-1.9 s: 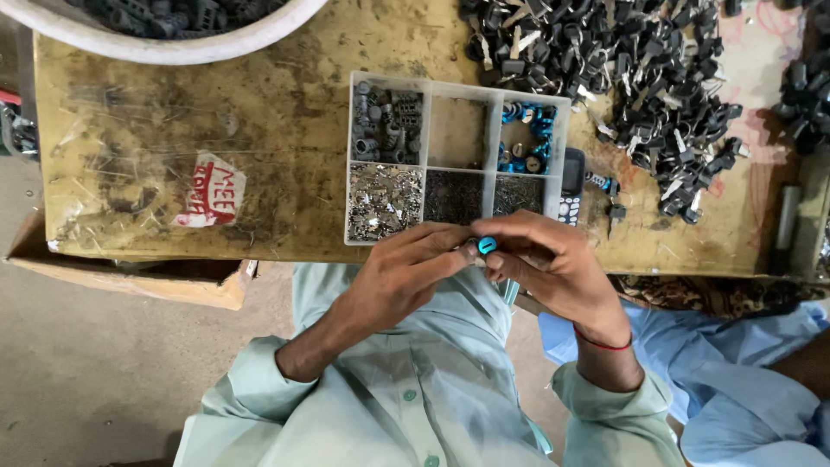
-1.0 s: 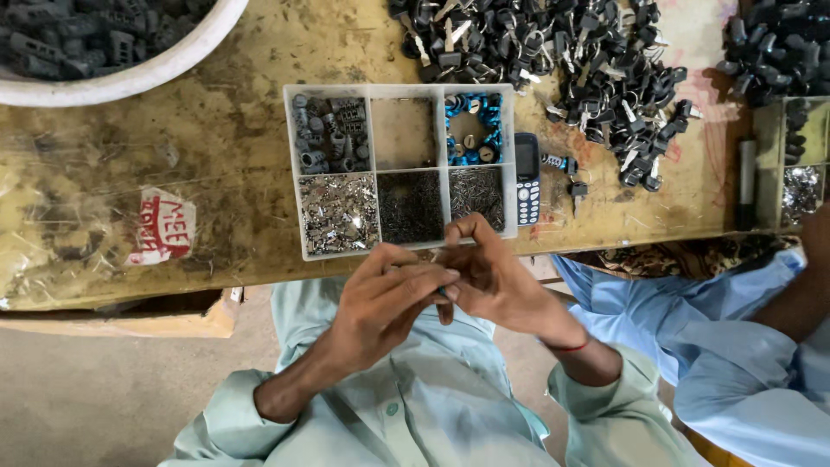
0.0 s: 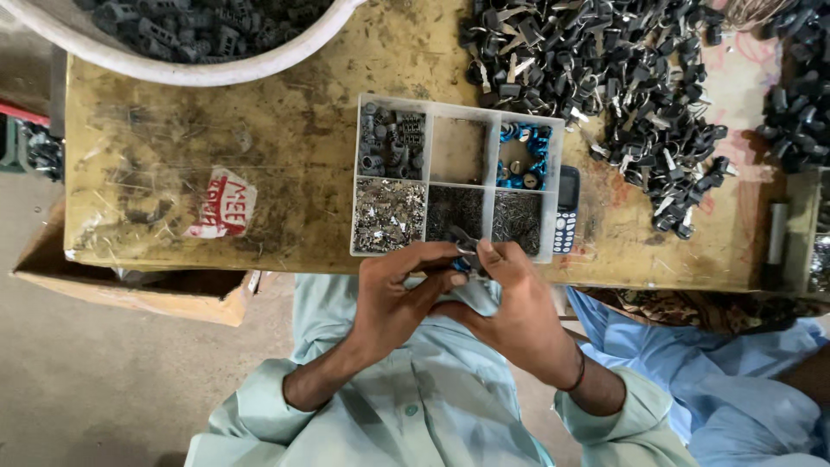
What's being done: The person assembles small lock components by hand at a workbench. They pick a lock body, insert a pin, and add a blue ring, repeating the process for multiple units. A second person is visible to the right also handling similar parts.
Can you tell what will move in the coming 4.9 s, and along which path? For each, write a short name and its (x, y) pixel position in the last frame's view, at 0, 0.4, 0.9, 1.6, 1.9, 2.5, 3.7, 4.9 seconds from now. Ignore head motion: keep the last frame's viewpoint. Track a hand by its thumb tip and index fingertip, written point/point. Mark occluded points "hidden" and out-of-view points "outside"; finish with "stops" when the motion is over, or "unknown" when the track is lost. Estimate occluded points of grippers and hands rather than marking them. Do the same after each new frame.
small metal lock shutter: hidden hidden hidden (431, 235) (466, 241) (458, 258) (461, 269) (463, 279)
left hand: (462, 280)/(458, 255) (424, 271)/(427, 264) (394, 235)/(388, 230) (430, 240)/(431, 227) (452, 248)/(458, 233) (448, 264)/(450, 257) (457, 270)/(457, 262) (457, 275)/(456, 272)
right hand: (456, 301)/(484, 253) (574, 189)/(610, 175) (457, 237)/(463, 224) (455, 228)/(457, 221) (473, 239)/(454, 241) (472, 246)/(470, 227) (526, 225)/(526, 217) (476, 276)/(476, 275)

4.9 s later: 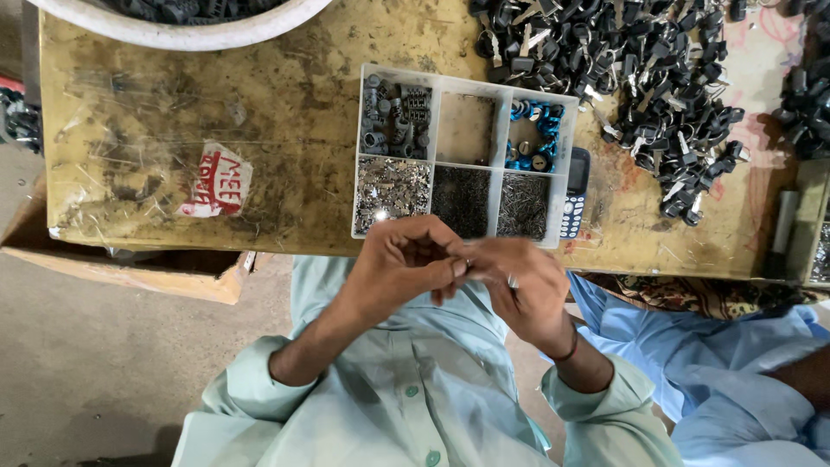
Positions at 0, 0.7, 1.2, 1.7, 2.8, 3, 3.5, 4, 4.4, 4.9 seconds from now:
grey lock cylinder body: hidden (411, 123) (471, 230) (470, 236) (471, 252) (473, 243) (469, 265) (457, 251) stops
blue lock cap ring: hidden hidden hidden hidden hidden (488, 244) (474, 264) (465, 250) stops
black-headed keys: hidden hidden hidden hidden hidden hidden hidden hidden (653, 155) (489, 248)
small metal lock shutter: (466, 263) (451, 257) (454, 245) hidden hidden hidden hidden hidden hidden hidden
left hand: (459, 260)/(459, 256) (443, 256)/(445, 255) (443, 247)/(443, 249) (455, 245)/(442, 248) (461, 258)/(467, 247) (450, 267)/(468, 252) (457, 276)/(479, 243) (458, 257)/(469, 236) (460, 261)/(473, 240) (450, 263)/(466, 239)
right hand: (479, 260)/(480, 260) (412, 135)/(418, 120) (472, 237)/(457, 215) (500, 250)/(466, 231) (552, 138)/(550, 134) (515, 230)/(499, 216) (473, 263)/(486, 237) (613, 138)/(620, 126) (623, 144)/(629, 139) (487, 262)/(487, 230)

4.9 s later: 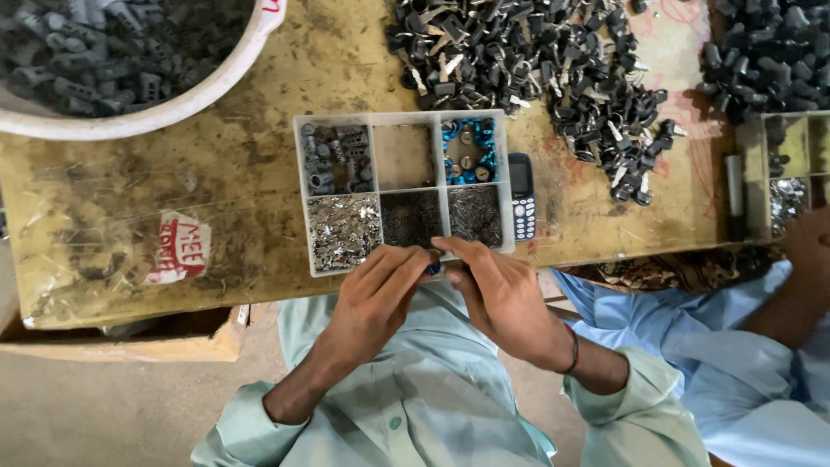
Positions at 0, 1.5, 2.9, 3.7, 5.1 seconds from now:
grey lock cylinder body: (431, 269) (561, 172) stops
blue lock cap ring: (433, 270) (567, 184) stops
black-headed keys: (446, 259) (576, 200) stops
small metal lock shutter: hidden hidden (437, 234) (421, 254) (429, 256)
left hand: (422, 280)/(430, 254) (360, 249)/(355, 239) (427, 242)/(429, 229) (411, 263)/(406, 243) (419, 261)/(423, 253)
right hand: (457, 273)/(449, 242) (562, 197)/(564, 167) (454, 228)/(445, 232) (429, 259)/(428, 246) (445, 245)/(448, 240)

